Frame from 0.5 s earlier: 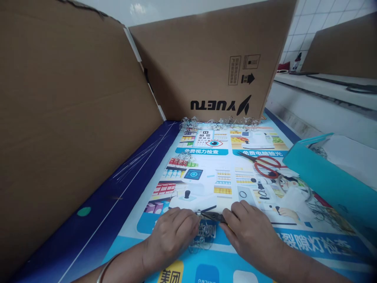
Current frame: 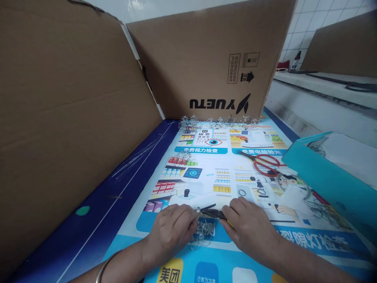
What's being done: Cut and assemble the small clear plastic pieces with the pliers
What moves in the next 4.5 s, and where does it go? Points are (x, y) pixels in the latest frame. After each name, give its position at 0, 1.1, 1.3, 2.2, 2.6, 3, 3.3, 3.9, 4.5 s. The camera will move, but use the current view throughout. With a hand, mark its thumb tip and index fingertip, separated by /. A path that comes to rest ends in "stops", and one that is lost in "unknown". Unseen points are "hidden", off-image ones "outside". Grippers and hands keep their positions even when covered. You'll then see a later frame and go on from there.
yellow-handled pliers: (219, 215) (230, 198) stops
cluster of clear wiry pieces: (202, 230) (196, 211) (197, 210) (199, 226) (204, 240) (203, 238) (202, 236) (201, 230) (200, 226)
left hand: (194, 216)/(196, 219) (188, 200)/(190, 202) (189, 200)/(190, 203) (192, 209)/(194, 212) (196, 231)/(198, 232) (196, 228)/(196, 228) (195, 221)/(196, 223) (193, 214)/(198, 215) (193, 212)/(196, 214)
right hand: (223, 220)/(225, 217) (222, 222)/(214, 209) (211, 229)/(200, 219) (222, 219)/(212, 203) (207, 197)/(201, 199) (175, 194)/(173, 188) (175, 192)/(174, 189) (214, 202)/(215, 203) (221, 206)/(221, 211)

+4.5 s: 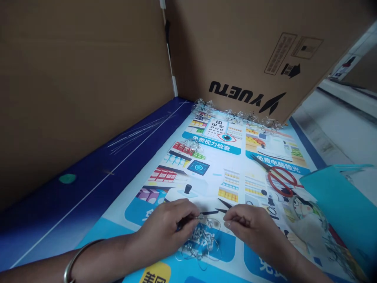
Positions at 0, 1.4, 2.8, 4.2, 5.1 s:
yellow-handled pliers: (231, 208) (231, 208) (231, 208) (237, 217) (234, 196)
cluster of clear wiry pieces: (200, 239) (195, 254) (193, 260) (193, 241) (202, 202)
left hand: (195, 219)/(197, 221) (198, 221)/(195, 226) (195, 222)/(195, 228) (197, 213)/(199, 217) (204, 182)/(205, 187)
right hand: (228, 220)/(226, 226) (214, 231)/(207, 227) (210, 252)/(200, 237) (226, 227)/(226, 205) (238, 202)/(235, 194)

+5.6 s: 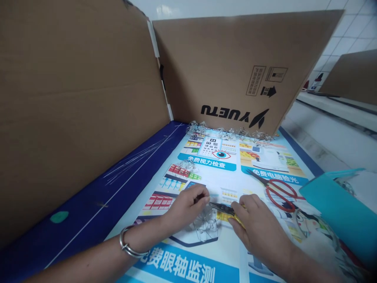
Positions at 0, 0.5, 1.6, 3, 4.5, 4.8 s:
yellow-handled pliers: (230, 211) (230, 214) (229, 215) (229, 216) (227, 220) (227, 221)
cluster of clear wiry pieces: (204, 221) (204, 226) (203, 229) (208, 233) stops
left hand: (206, 198)/(209, 203) (207, 203)/(210, 207) (207, 208)/(208, 210) (207, 214)/(210, 216) (206, 217)/(206, 219) (205, 218)/(208, 220)
right hand: (233, 219)/(233, 212) (234, 222)/(232, 208) (236, 223)/(232, 211) (240, 220)/(238, 220) (239, 226)/(235, 223) (239, 226)/(235, 224)

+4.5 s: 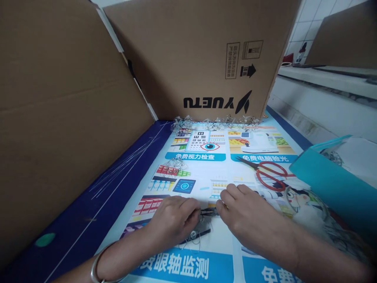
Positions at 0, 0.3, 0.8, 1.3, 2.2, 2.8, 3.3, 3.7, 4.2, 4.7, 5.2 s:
yellow-handled pliers: (213, 211) (213, 212) (219, 211) (211, 210) (208, 211) (209, 211) (217, 209) (214, 209) (213, 210) (213, 211) (219, 206)
left hand: (195, 211)/(196, 213) (195, 212)/(198, 214) (194, 211)/(194, 214) (187, 206)/(190, 208) (189, 211)/(193, 214) (191, 211)/(194, 215) (194, 210)/(195, 212) (193, 211)/(195, 215) unknown
right hand: (228, 214)/(224, 212) (228, 214)/(225, 213) (230, 211)/(231, 211) (221, 216)/(218, 209) (223, 217)/(219, 209) (226, 215)/(220, 210) (223, 218)/(222, 207) (227, 211)/(224, 206) (227, 212)/(221, 207) (225, 212)/(221, 207) (230, 206)/(224, 201)

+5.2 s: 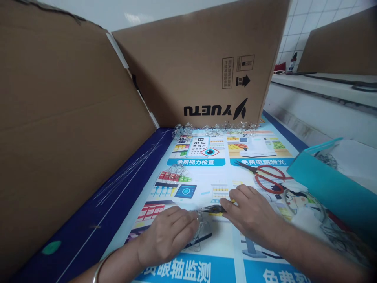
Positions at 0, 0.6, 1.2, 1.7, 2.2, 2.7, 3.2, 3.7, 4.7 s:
yellow-handled pliers: (219, 209) (215, 216) stops
left hand: (192, 228)/(200, 224) (194, 228)/(201, 225) (195, 233)/(203, 227) (196, 232)/(204, 229) (197, 231)/(203, 228) (194, 231)/(201, 228) (198, 221)/(200, 222) stops
right hand: (229, 209)/(224, 204) (231, 220)/(222, 210) (231, 234)/(221, 217) (231, 233)/(222, 220) (231, 229)/(223, 222) (232, 221)/(226, 216) (230, 232)/(222, 217) (228, 230)/(222, 220) (231, 229)/(225, 221)

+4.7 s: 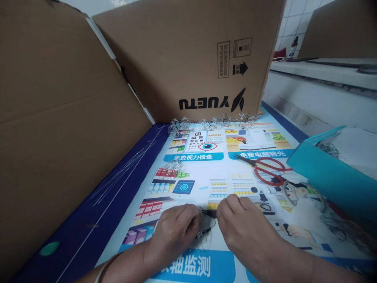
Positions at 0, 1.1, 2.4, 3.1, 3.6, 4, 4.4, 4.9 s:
yellow-handled pliers: (213, 213) (215, 212) (222, 205) (240, 198) stops
cluster of clear wiry pieces: (202, 229) (204, 227) (201, 222) (197, 226) (199, 229) (200, 233) (201, 235) (208, 237)
left hand: (194, 215)/(196, 222) (195, 215)/(197, 220) (193, 214)/(195, 215) (191, 209)/(193, 212) (190, 213)/(194, 214) (191, 212)/(197, 208) (191, 214)/(197, 214) (196, 220)/(198, 222)
right hand: (230, 223)/(224, 216) (228, 214)/(225, 211) (232, 207)/(229, 204) (197, 274)/(187, 237) (211, 250)/(205, 247) (218, 246)/(205, 246) (224, 242)/(209, 245) (222, 234)/(219, 232)

